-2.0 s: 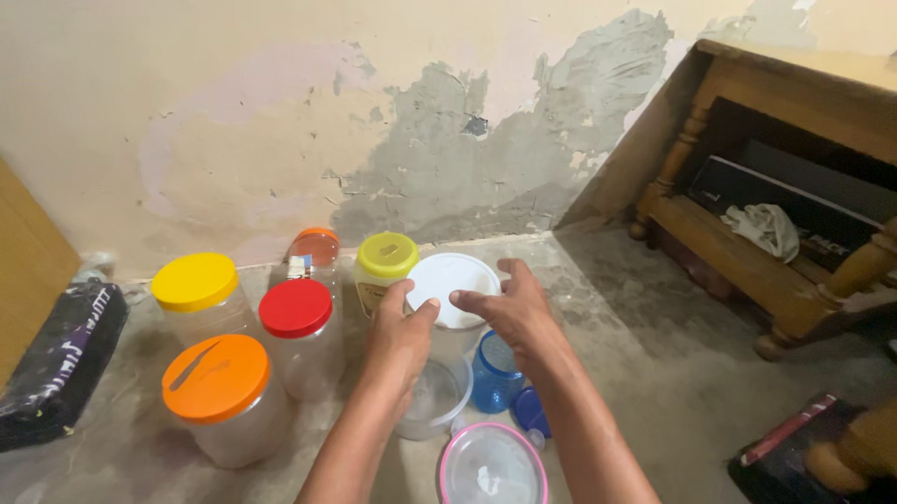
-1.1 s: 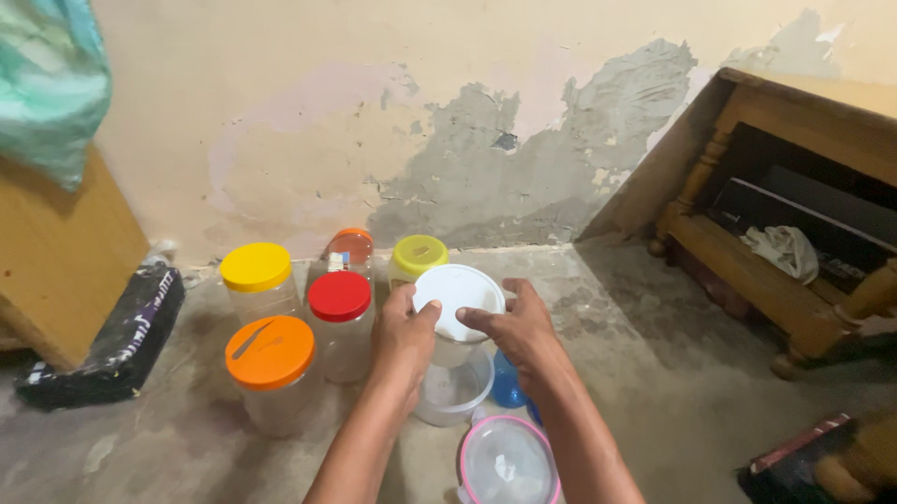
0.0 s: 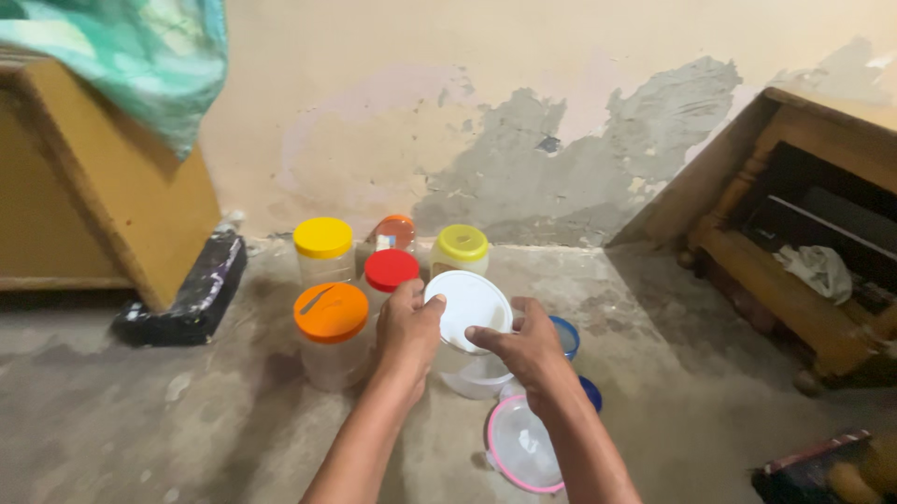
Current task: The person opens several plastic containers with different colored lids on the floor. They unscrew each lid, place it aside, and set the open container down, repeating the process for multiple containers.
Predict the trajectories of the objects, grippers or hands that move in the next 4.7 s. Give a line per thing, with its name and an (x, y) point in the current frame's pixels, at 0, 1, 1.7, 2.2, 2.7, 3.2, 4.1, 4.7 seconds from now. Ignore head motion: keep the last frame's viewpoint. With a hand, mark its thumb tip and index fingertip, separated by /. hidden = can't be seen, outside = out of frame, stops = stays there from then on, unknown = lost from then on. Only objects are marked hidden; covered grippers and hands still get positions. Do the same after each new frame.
white plastic tub: (457, 344) hidden (398, 396) (403, 376) (402, 344) (396, 338) (393, 329) (394, 303)
round white lid: (467, 311) (417, 365) (412, 365) (416, 352) (430, 333) (428, 321) (425, 311) (435, 289)
left hand: (441, 297)/(422, 283) (386, 335)/(374, 333) (380, 333)/(368, 335) (385, 320)/(381, 333) (379, 298)/(377, 319) (362, 286)/(410, 292) (368, 274)/(410, 276) (372, 240)/(401, 241)
right hand: (470, 335)/(515, 304) (446, 365)/(454, 344) (386, 380)/(430, 325) (377, 401)/(448, 306) (395, 374)/(459, 287) (393, 342)/(454, 268) (381, 326)/(429, 251) (397, 305)/(434, 221)

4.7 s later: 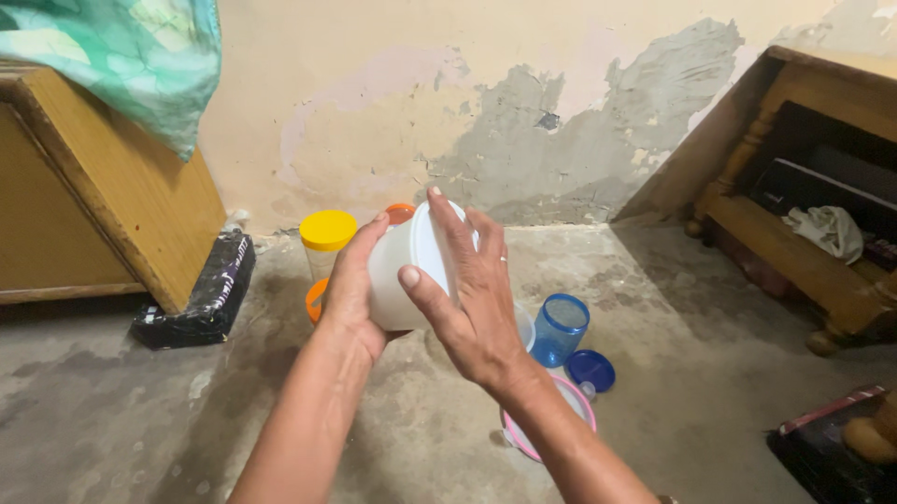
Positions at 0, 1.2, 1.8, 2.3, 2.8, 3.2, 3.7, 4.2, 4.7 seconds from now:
round white lid: (442, 260) (440, 260) (435, 255) (425, 255) stops
left hand: (378, 219)/(405, 220) (370, 238)/(389, 236) (378, 223)/(410, 224) (368, 224)/(405, 214) (371, 227)/(396, 222) (364, 225)/(400, 204) (374, 220)/(403, 221) (371, 222)/(410, 229) (366, 232)/(402, 231)
right hand: (406, 278)/(437, 195) (408, 224)/(451, 206) (402, 251)/(432, 189) (365, 257)/(429, 189) (388, 243)/(428, 194) (367, 270)/(409, 189) (393, 235)/(441, 195) (384, 281)/(403, 186) (383, 238)/(435, 186)

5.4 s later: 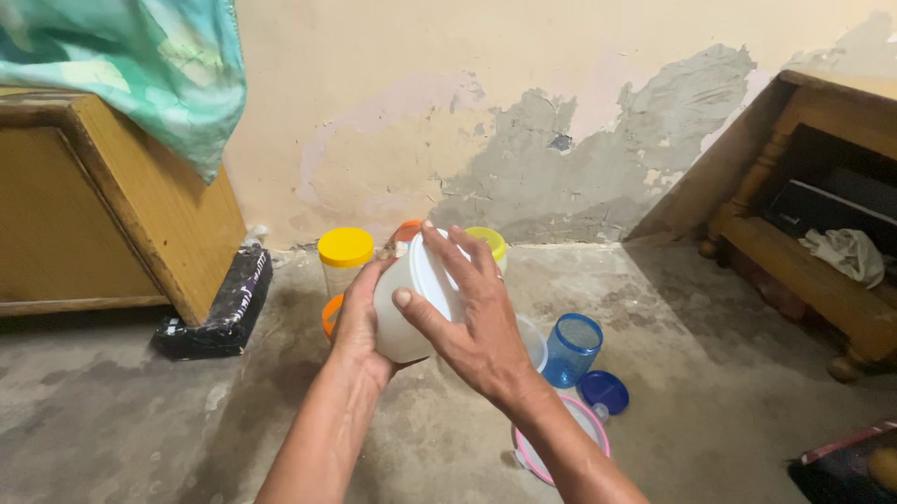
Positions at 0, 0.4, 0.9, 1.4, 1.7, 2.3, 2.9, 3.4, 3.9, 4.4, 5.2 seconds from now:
round white lid: (439, 281) (439, 282) (417, 269) (432, 268) (427, 282) (426, 269) (438, 263) (425, 278) (437, 283) (444, 285) (429, 284)
left hand: (383, 251)/(423, 247) (384, 253)/(421, 246) (360, 260)/(409, 255) (371, 240)/(383, 246) (387, 245)/(382, 261) (362, 239)/(409, 241) (386, 231)/(414, 233) (379, 240)/(414, 226) (396, 259)/(415, 265) (399, 262)/(418, 270) (372, 244)/(422, 255)
right hand: (400, 298)/(427, 228) (402, 299)/(425, 229) (385, 331)/(427, 231) (400, 321)/(450, 237) (399, 343)/(436, 246) (400, 307)/(447, 230) (420, 269)/(456, 236) (379, 305)/(412, 219) (414, 278)/(444, 238) (427, 277)/(449, 242) (387, 313)/(412, 228)

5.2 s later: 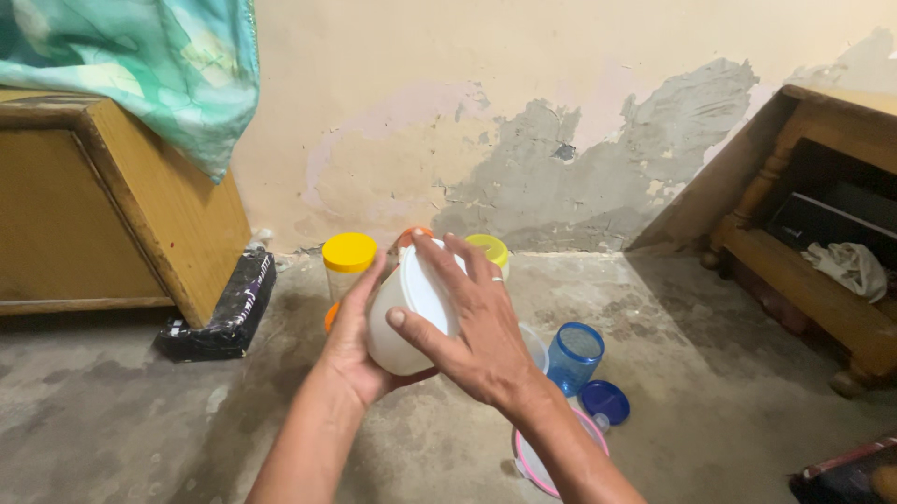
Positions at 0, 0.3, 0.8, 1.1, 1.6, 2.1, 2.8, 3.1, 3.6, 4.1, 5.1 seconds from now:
white plastic tub: (405, 319) (411, 319) (416, 320) (410, 323) (422, 315) (420, 317) (424, 315) (427, 306) (422, 300) (407, 300) (409, 309)
round white lid: (435, 291) (435, 291) (444, 290) (436, 291) (448, 291) (435, 292) (450, 277) (484, 264) (454, 263) (431, 272) (433, 280)
left hand: (379, 251)/(427, 263) (392, 260)/(428, 257) (398, 262)/(429, 265) (388, 266)/(424, 261) (404, 259)/(410, 278) (424, 267)/(423, 262) (394, 250)/(432, 250) (381, 258)/(418, 244) (389, 240)/(421, 240) (372, 244)/(415, 247) (373, 254)/(414, 255)
right hand: (393, 319)/(418, 236) (398, 299)/(427, 239) (415, 287)/(440, 234) (401, 297)/(430, 242) (401, 322)/(470, 244) (402, 345)/(449, 229) (420, 277)/(444, 233) (507, 226)/(471, 228) (424, 261)/(448, 227) (386, 324)/(422, 223) (400, 303)/(429, 240)

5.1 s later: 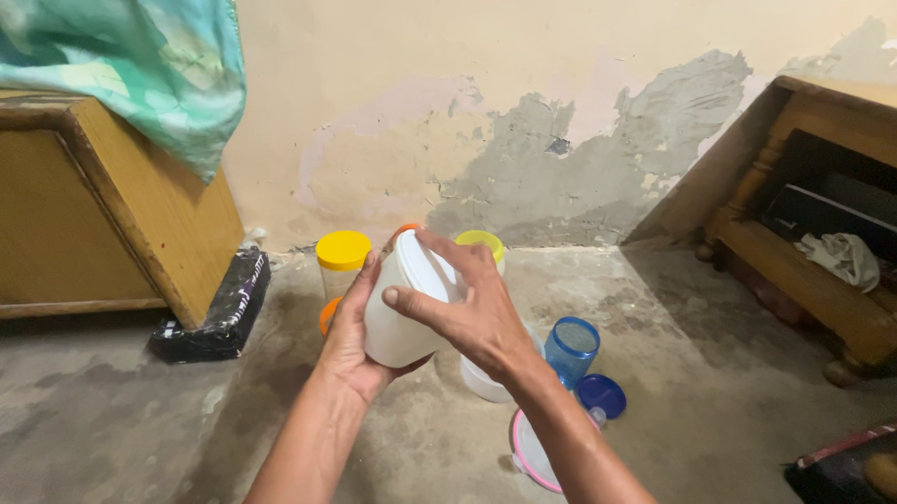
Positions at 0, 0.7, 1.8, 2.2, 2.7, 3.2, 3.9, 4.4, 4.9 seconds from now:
white plastic tub: (404, 307) (397, 306) (392, 307) (388, 306) (397, 308) (398, 321) (377, 345) (364, 364) (376, 377)
round white lid: (426, 277) (419, 277) (430, 266) (432, 259) (456, 262) (461, 263) (461, 289) (451, 304) (464, 321)
left hand: (366, 252)/(407, 253) (356, 250)/(403, 263) (341, 264)/(394, 272) (335, 265)/(388, 272) (336, 269)/(386, 269) (340, 275)/(385, 278) (313, 293)/(362, 305) (308, 302)/(362, 316) (340, 337)/(363, 329)
right hand: (393, 301)/(422, 237) (382, 322)/(414, 234) (415, 300)/(411, 254) (418, 288)/(411, 259) (454, 263)/(442, 246) (464, 260)/(443, 254) (481, 276)/(455, 274) (464, 293)/(445, 284) (472, 310)/(456, 303)

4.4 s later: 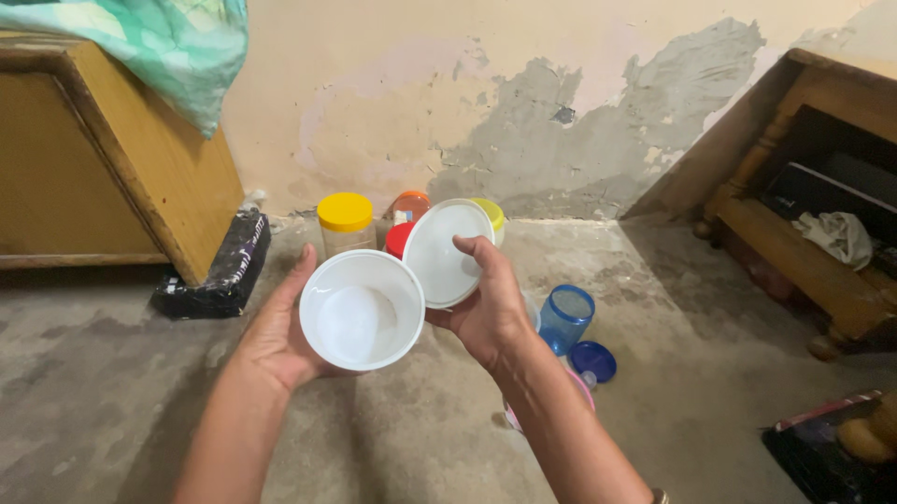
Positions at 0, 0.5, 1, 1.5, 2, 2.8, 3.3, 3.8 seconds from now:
white plastic tub: (362, 309) (373, 323) (353, 343) (363, 358) (395, 362) (405, 371) stops
round white lid: (448, 253) (461, 272) (445, 308) (465, 311) (457, 369) (467, 356) (464, 354) (458, 352)
left hand: (307, 245)/(360, 265) (338, 281)/(361, 278) (321, 290)/(349, 296) (332, 310)/(357, 314) (367, 314)/(387, 323) (378, 337)/(372, 342) (379, 346)/(374, 357) (378, 346)/(371, 355)
right hand: (462, 241)/(443, 236) (470, 260)/(454, 256) (475, 285)/(452, 283) (497, 290)/(477, 288) (515, 287)/(501, 288) (494, 332)/(485, 328) (486, 354)/(484, 345) (478, 359)/(471, 359)

